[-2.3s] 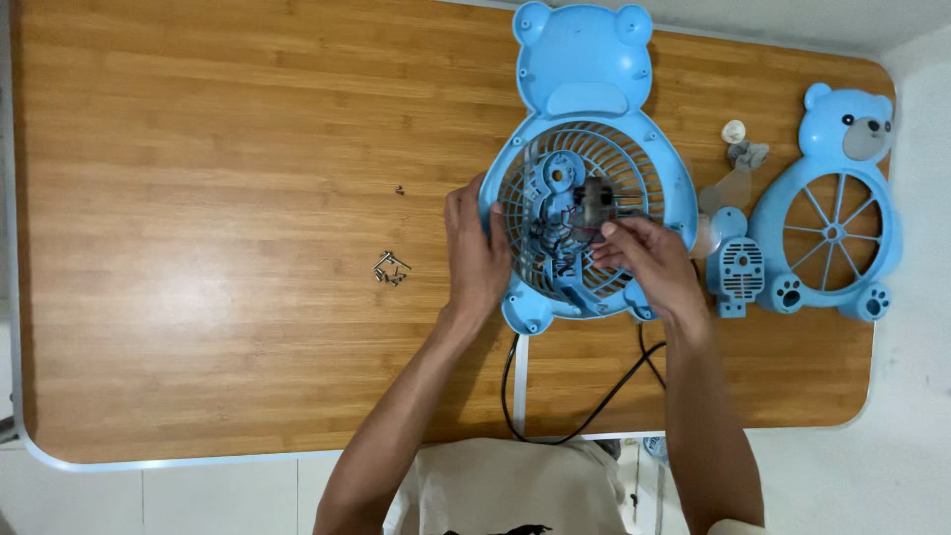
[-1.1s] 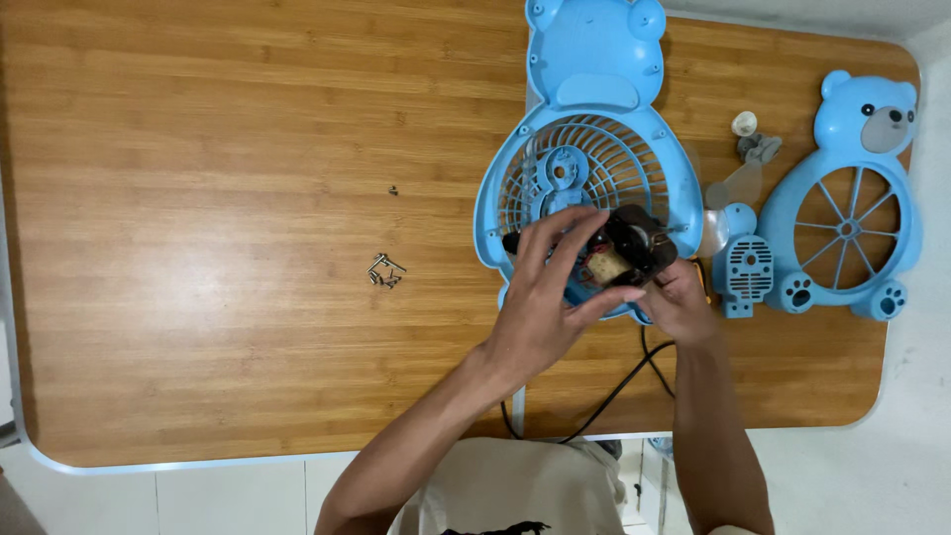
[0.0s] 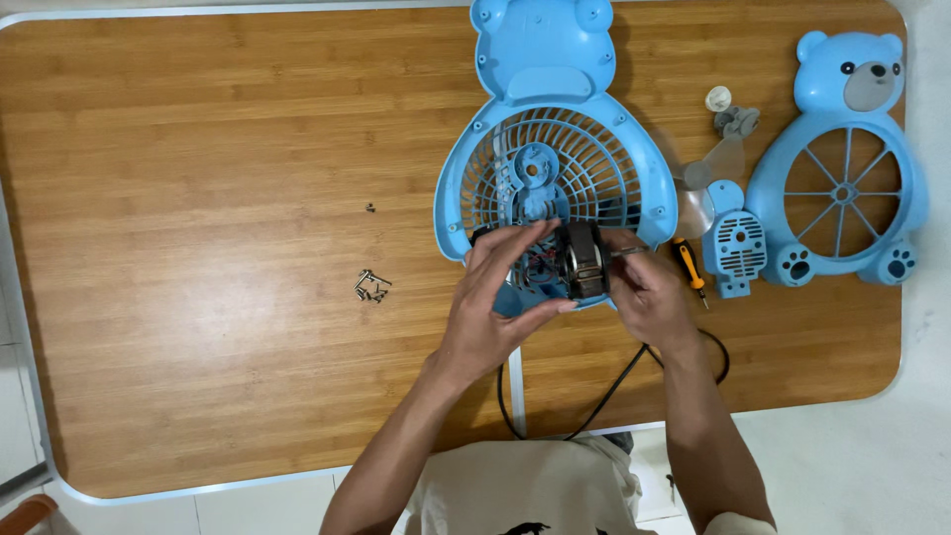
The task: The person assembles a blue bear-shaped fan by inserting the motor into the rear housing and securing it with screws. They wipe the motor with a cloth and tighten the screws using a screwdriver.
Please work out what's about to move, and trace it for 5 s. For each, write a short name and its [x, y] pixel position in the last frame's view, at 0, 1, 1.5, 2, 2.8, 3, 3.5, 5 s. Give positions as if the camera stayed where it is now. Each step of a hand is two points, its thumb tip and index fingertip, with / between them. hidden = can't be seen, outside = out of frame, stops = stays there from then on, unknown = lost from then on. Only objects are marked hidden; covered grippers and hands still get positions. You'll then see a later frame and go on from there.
black metal fan motor: [582, 259] [557, 270] [563, 277] [582, 267] [561, 239] [559, 240] [558, 239] [550, 237]
left hand: [572, 314]/[542, 220] [536, 307]/[518, 209] [545, 316]/[539, 236] [564, 332]/[557, 227] [566, 303]/[546, 196] [557, 282]/[543, 199] [556, 278]/[539, 200] [536, 268]/[546, 236]
right hand: [604, 275]/[592, 237] [583, 299]/[602, 254] [579, 297]/[600, 248] [591, 281]/[599, 247] [582, 277]/[585, 242] [580, 276]/[587, 242] [580, 274]/[585, 244] [568, 277]/[577, 239]

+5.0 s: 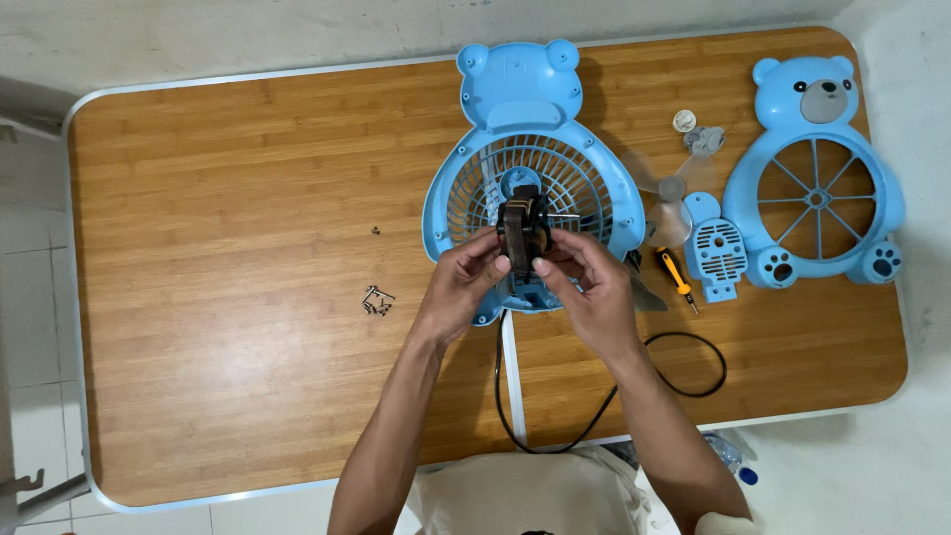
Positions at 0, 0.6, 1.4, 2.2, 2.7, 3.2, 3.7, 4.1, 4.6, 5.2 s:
black metal fan motor: [522, 233] [522, 235] [526, 238] [499, 229] [496, 231] [506, 240] [528, 248] [535, 253] [533, 250] [537, 231]
gray and blue cloth: [646, 293] [646, 293] [646, 293] [646, 293] [646, 293] [696, 255] [570, 256] [562, 256] [570, 243] [573, 222]
left hand: [511, 260]/[521, 235] [511, 264]/[517, 233] [510, 268]/[509, 229] [493, 260]/[499, 229] [491, 260]/[501, 238] [501, 267]/[506, 235] [513, 280]/[520, 241] [516, 280]/[518, 238] [517, 279]/[522, 239] [522, 260]/[512, 230]
right hand: [539, 266]/[547, 234] [573, 234]/[575, 219] [577, 238]/[579, 227] [681, 209]/[595, 208] [700, 219]/[697, 203] [706, 256]/[719, 255] [556, 249]/[569, 240] [582, 221]/[580, 253] [556, 238]/[562, 223] [588, 212]/[576, 191]

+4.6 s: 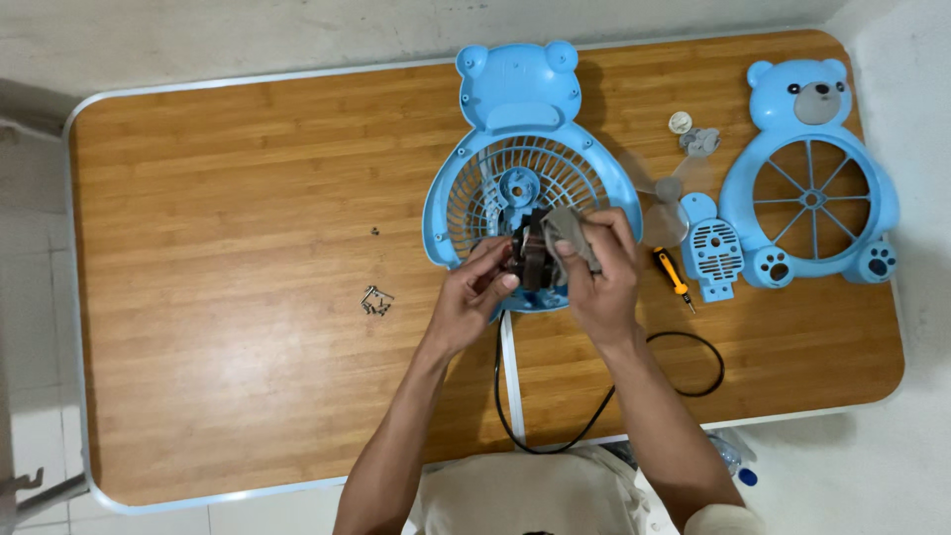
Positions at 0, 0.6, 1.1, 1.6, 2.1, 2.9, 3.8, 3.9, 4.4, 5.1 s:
black metal fan motor: [533, 251] [537, 232] [543, 233] [541, 242] [538, 236] [536, 253] [531, 229] [526, 224] [488, 217] [497, 218]
gray and blue cloth: [569, 242] [572, 223] [614, 220] [578, 236] [593, 231] [564, 219] [590, 240] [576, 229] [662, 216] [541, 204]
left hand: [518, 280]/[522, 241] [523, 261]/[512, 232] [528, 266]/[516, 232] [533, 274]/[522, 240] [530, 272]/[509, 238] [539, 280]/[520, 242] [519, 260]/[508, 233] [519, 259]/[508, 232] [472, 241]/[486, 223] [485, 247]/[494, 229]
right hand: [555, 238]/[562, 224] [587, 213]/[576, 192] [635, 199]/[624, 191] [586, 218]/[586, 220] [599, 216]/[602, 204] [555, 220]/[556, 204] [611, 249]/[604, 203] [546, 246]/[560, 216] [715, 215]/[686, 179] [523, 258]/[520, 229]

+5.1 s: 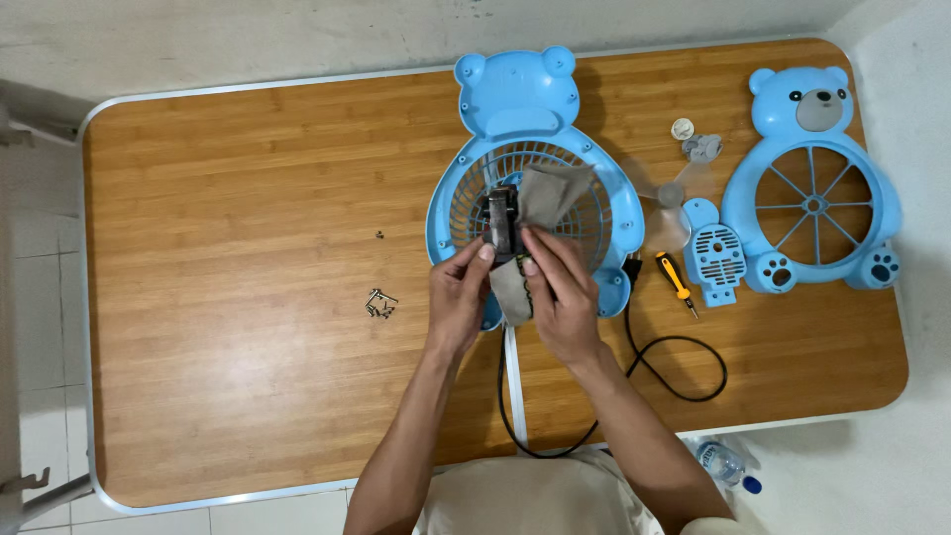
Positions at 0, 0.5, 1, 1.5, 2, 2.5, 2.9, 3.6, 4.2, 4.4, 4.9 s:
black metal fan motor: [502, 221] [510, 223] [519, 221] [518, 219] [497, 204] [476, 215] stops
gray and blue cloth: [547, 208] [614, 273] [544, 306] [544, 289] [529, 271] [501, 274] [626, 199] [530, 189] [524, 198] [531, 210] [534, 201]
left hand: [489, 250]/[498, 232] [495, 246]/[507, 231] [509, 253]/[516, 233] [519, 260]/[509, 240] [450, 233]/[422, 205] [450, 246]/[427, 219] [453, 248]/[426, 221] [455, 258]/[425, 223] [451, 261]/[423, 227] [454, 262]/[427, 226] [462, 265]/[430, 228]
right hand: [528, 261]/[525, 233] [638, 216]/[630, 204] [525, 258]/[531, 227] [519, 248]/[526, 231] [498, 225]/[514, 222] [479, 249]/[521, 193] [621, 145]/[643, 132] [557, 255]/[537, 251] [544, 270]/[526, 244] [540, 234]/[535, 203] [538, 226]/[535, 225]

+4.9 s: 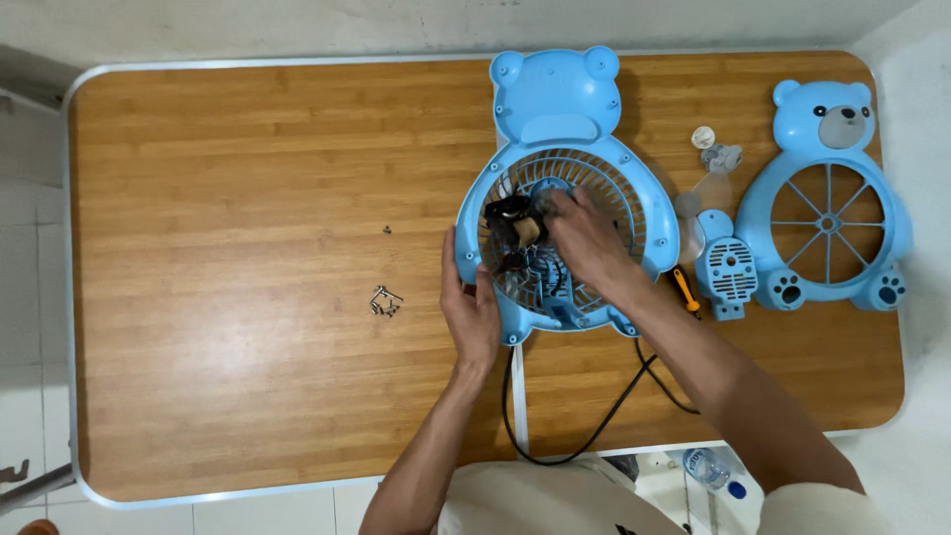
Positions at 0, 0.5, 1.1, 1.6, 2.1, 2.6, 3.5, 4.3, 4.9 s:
blue bear-shaped rear fan housing: [563, 195] [564, 196] [565, 198] [568, 202] [565, 197] [573, 206] [572, 198] [571, 189] [580, 182]
gray and blue cloth: [553, 204] [555, 226] [559, 215] [558, 207] [552, 198] [573, 241] [568, 237] [568, 192] [579, 202]
left hand: [480, 266]/[449, 227] [487, 265]/[453, 223] [488, 271]/[453, 228] [488, 273]/[456, 227] [489, 274]/[453, 227] [493, 276]/[461, 224] [511, 266]/[494, 226] [578, 206]/[573, 202] [563, 225]/[568, 212]
right hand: [556, 229]/[552, 228] [556, 248]/[554, 248] [564, 215]/[563, 207] [574, 221]/[557, 198] [563, 198]/[561, 175] [565, 259]/[566, 239] [582, 267]/[579, 226] [662, 218]/[673, 195] [668, 219]/[679, 199]

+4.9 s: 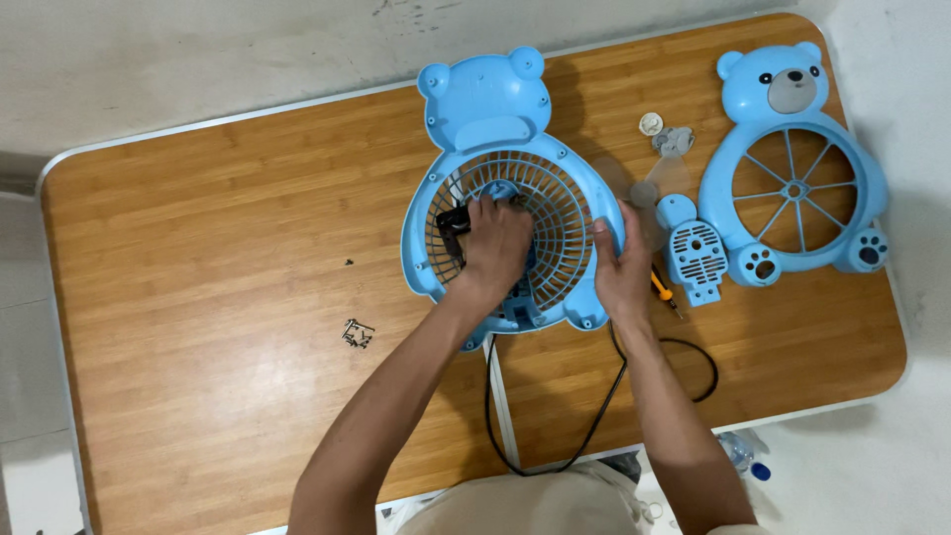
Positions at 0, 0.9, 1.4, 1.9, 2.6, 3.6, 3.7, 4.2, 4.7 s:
gray and blue cloth: [520, 215] [519, 247] [511, 227] [514, 237] [500, 242] [525, 243] [506, 253] [504, 251] [493, 254]
left hand: [508, 239]/[511, 226] [566, 260]/[573, 248] [517, 227]/[513, 223] [522, 262]/[526, 254] [490, 265]/[487, 232] [439, 287]/[381, 240] [440, 290]/[385, 243] [438, 291]/[383, 249] [444, 297]/[400, 245]
right hand: [597, 222]/[609, 201] [596, 224]/[607, 203] [593, 222]/[606, 201] [594, 224]/[605, 205] [588, 215]/[638, 181] [529, 239]/[535, 212] [507, 248]/[522, 225] [509, 267]/[494, 259] [500, 249]/[483, 231]

